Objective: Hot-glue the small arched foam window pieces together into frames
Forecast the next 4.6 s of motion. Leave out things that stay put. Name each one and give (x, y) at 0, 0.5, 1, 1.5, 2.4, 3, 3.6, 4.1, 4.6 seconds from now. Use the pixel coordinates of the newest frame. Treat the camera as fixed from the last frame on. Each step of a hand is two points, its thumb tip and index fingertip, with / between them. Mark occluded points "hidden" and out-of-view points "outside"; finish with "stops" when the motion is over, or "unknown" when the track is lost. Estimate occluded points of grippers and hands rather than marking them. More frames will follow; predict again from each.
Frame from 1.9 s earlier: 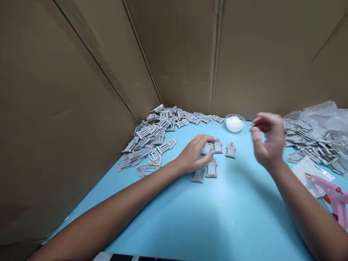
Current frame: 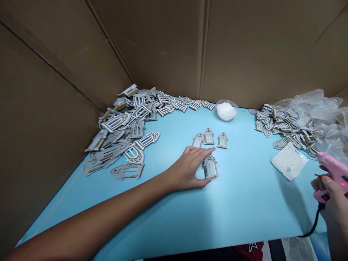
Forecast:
pink hot glue gun: (335, 171) (249, 155) (236, 168) (231, 176) (231, 176) (231, 176) (229, 176) (226, 177) (245, 154)
arched foam window piece: (211, 167) (207, 164) (207, 160) (207, 162) (208, 162) (207, 162) (207, 161) (208, 163) (209, 168)
left hand: (210, 179)/(215, 151) (204, 178)/(212, 144) (205, 174)/(210, 141) (208, 177)/(212, 144) (209, 177)/(212, 146) (208, 177)/(211, 146) (208, 177)/(211, 144) (209, 177)/(211, 147) (202, 174)/(215, 158)
right hand: (316, 174)/(320, 173) (237, 159)/(237, 161) (232, 172)/(232, 174) (233, 176)/(230, 181) (232, 174)/(230, 180) (233, 175)/(229, 179) (233, 176)/(224, 175) (234, 174)/(226, 172) (244, 158)/(240, 155)

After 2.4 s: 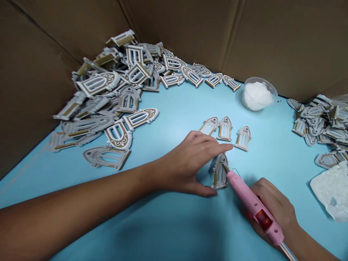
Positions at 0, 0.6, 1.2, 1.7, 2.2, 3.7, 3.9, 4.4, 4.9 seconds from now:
pink hot glue gun: (255, 207) (256, 208) (254, 209) (248, 211) (282, 174) (261, 207) (257, 209) stops
left hand: (217, 193)/(233, 151) (216, 193)/(232, 150) (217, 194)/(232, 146) (217, 193)/(232, 151) (207, 183)/(231, 166) (213, 191)/(220, 164) (214, 195)/(224, 170) (214, 199)/(221, 176) (216, 199)/(219, 176)
right hand: (252, 196)/(248, 204) (253, 197)/(246, 202) (255, 200)/(241, 196) (258, 200)/(244, 193) (276, 176)/(272, 170) (254, 199)/(253, 206) (253, 198)/(251, 207) (256, 196)/(252, 209) (254, 196)/(253, 211)

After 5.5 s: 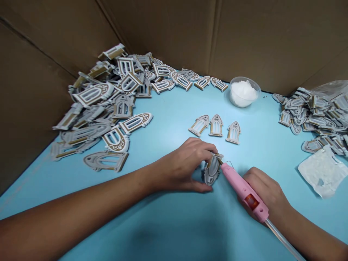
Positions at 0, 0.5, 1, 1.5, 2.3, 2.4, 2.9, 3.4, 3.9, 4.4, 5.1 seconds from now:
pink hot glue gun: (245, 191) (243, 192) (258, 173) (269, 163) (262, 172) (255, 175) (264, 170) stops
arched foam window piece: (213, 169) (211, 168) (213, 166) (223, 170) (295, 139) stops
arched foam window piece: hidden hidden hidden hidden (203, 159) (203, 160) (203, 162) (198, 163) (198, 166) stops
left hand: (211, 188)/(209, 167) (212, 187)/(206, 171) (210, 186)/(218, 155) (210, 184)/(207, 183) (202, 181)/(212, 144) (200, 181)/(213, 146) (204, 156)/(197, 157) (205, 158)/(205, 153) (202, 160)/(201, 159) (196, 161)/(200, 158) (196, 164)/(205, 159)
right hand: (248, 183)/(243, 195) (246, 189)/(235, 187) (260, 174)/(252, 171) (266, 165)/(262, 164) (256, 174)/(253, 175) (250, 177)/(248, 179) (253, 171)/(252, 174) (253, 169)/(249, 170) (253, 170)/(249, 171) (254, 170)/(248, 168) (255, 170)/(247, 167)

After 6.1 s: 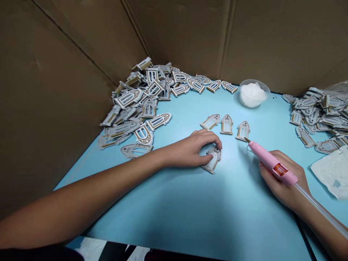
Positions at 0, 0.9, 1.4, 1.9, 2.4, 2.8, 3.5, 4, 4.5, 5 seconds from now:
pink hot glue gun: (272, 163) (256, 184) (252, 187) (253, 188) (252, 188) (251, 188) (267, 166) (276, 168) (278, 165) (262, 175)
arched foam window piece: (212, 160) (221, 162) (222, 165) (222, 165) (222, 164) (222, 162) (221, 163) (221, 163) (223, 158) (221, 160)
left hand: (212, 157)/(220, 152) (218, 178)/(233, 138) (220, 187)/(235, 142) (220, 187)/(234, 143) (221, 185)/(233, 141) (222, 186)/(233, 142) (221, 186)/(232, 146) (215, 141)/(213, 144) (218, 172)/(222, 155) (218, 180)/(226, 148)
right hand: (263, 164)/(259, 164) (252, 182)/(251, 187) (256, 178)/(254, 192) (256, 177)/(256, 194) (254, 182)/(245, 185) (254, 183)/(244, 184) (263, 168)/(259, 167) (265, 168)/(263, 165) (265, 165)/(262, 166) (254, 175)/(257, 182)

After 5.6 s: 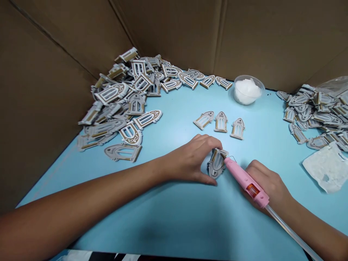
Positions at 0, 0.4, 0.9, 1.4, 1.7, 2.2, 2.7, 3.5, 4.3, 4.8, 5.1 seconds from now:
pink hot glue gun: (247, 182) (247, 182) (248, 182) (246, 182) (245, 180) (273, 159) (285, 149) (282, 152) (267, 154) (257, 159) (256, 161)
arched foam window piece: (217, 164) (217, 164) (217, 164) (216, 162) (216, 161) (220, 169) (225, 164) hidden (290, 141) stops
arched foam window piece: (238, 128) (238, 128) (238, 128) (238, 128) (238, 128) (238, 128) (238, 128) (225, 137) (220, 142) (220, 142) (221, 145)
left hand: (216, 186)/(222, 152) (216, 186)/(221, 153) (216, 185)/(220, 154) (216, 181)/(217, 162) (217, 180)/(215, 163) (213, 192)/(217, 171) (215, 181)/(214, 169) (224, 151)/(223, 143) (220, 159)/(227, 121) (216, 156)/(229, 123) (218, 159)/(231, 123)
right hand: (249, 176)/(249, 189) (249, 176)/(251, 190) (249, 176)/(250, 189) (249, 179)/(242, 184) (251, 178)/(244, 179) (266, 160)/(264, 159) (277, 153)/(276, 156) (268, 153)/(260, 152) (252, 158)/(252, 160) (245, 164)/(247, 168) (247, 164)/(253, 172)

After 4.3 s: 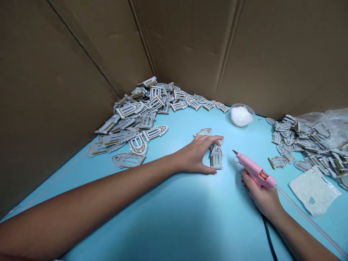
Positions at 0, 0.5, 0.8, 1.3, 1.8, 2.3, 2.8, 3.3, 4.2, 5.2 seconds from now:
pink hot glue gun: (256, 170) (247, 175) (246, 177) (244, 178) (265, 168) (252, 169) (245, 176) (244, 177) (244, 175) (257, 167)
arched foam window piece: (216, 157) (215, 157) (216, 160) (217, 161) (216, 160) (216, 160) (217, 163) (218, 163) (217, 161) (217, 166)
left hand: (215, 173)/(223, 139) (211, 170)/(224, 141) (213, 173)/(226, 141) (215, 177)/(227, 143) (211, 174)/(223, 142) (212, 174)/(221, 149) (214, 179)/(222, 149) (214, 181)/(222, 151) (214, 179)/(221, 150) (212, 187)/(225, 157)
right hand: (243, 173)/(243, 176) (237, 179)/(239, 183) (238, 179)/(243, 186) (238, 180)/(244, 188) (250, 170)/(247, 176) (240, 172)/(241, 176) (238, 179)/(246, 187) (239, 181)/(247, 188) (239, 179)/(248, 187) (246, 169)/(242, 166)

